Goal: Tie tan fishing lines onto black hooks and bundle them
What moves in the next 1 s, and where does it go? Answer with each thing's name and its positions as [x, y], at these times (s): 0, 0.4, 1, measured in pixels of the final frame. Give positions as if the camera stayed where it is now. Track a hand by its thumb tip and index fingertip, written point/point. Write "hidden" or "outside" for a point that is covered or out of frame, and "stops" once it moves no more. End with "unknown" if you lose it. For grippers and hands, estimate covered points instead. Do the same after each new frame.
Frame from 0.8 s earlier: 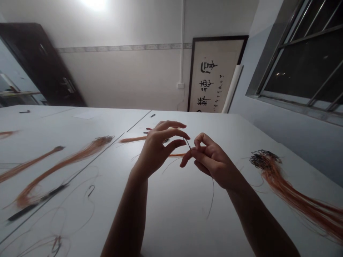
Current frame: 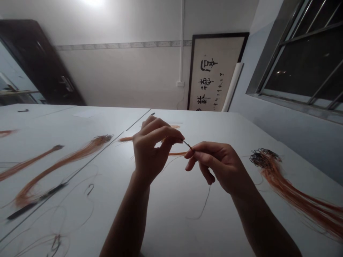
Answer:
black fishing hook: [187, 144] [191, 147] [194, 148]
left hand: [182, 133]/[182, 140] [186, 135]/[187, 144] [189, 136]/[190, 144]
right hand: [193, 153]/[187, 159] [195, 152]/[191, 163] [198, 153]/[195, 164]

